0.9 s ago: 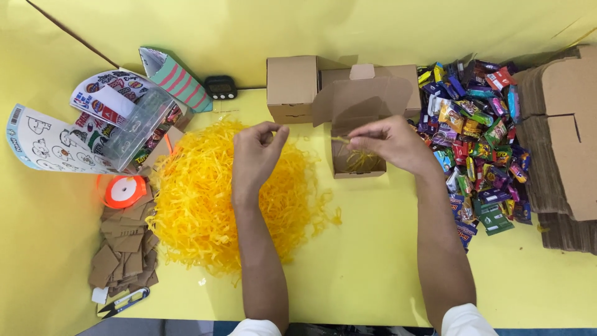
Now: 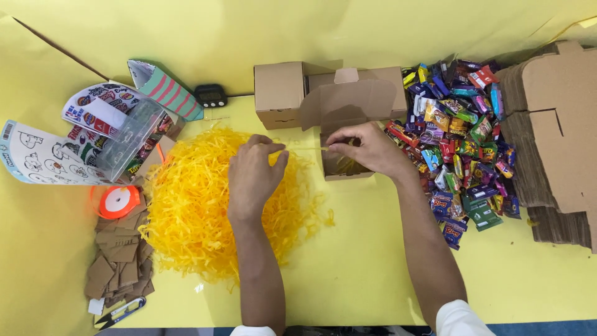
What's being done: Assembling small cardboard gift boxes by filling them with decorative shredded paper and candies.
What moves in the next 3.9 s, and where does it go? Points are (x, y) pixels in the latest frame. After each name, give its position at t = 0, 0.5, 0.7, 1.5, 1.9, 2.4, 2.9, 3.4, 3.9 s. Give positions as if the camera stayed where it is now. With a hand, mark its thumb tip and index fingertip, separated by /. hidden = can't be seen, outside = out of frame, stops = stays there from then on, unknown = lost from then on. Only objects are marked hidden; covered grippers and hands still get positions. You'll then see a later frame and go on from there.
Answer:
left hand: (284, 154)/(283, 150) (325, 151)/(325, 157) (318, 155)/(317, 162) (326, 149)/(328, 153) stops
right hand: (330, 147)/(323, 144) (329, 149)/(324, 145) (341, 150)/(334, 144) (334, 153)/(324, 142) (346, 145)/(332, 135) (344, 144)/(337, 136) (334, 150)/(326, 142) (340, 141)/(328, 133) (339, 148)/(331, 142)

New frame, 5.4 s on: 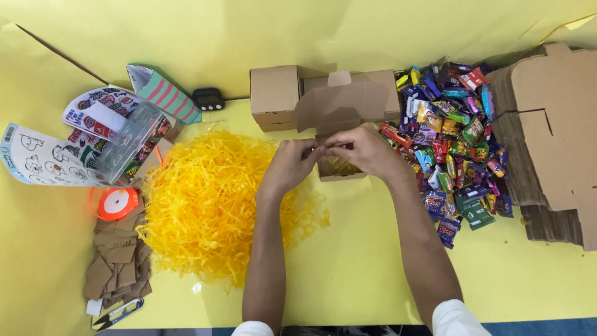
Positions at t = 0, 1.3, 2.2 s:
right hand: (328, 152)/(319, 144) (329, 155)/(323, 146) (338, 145)/(338, 138)

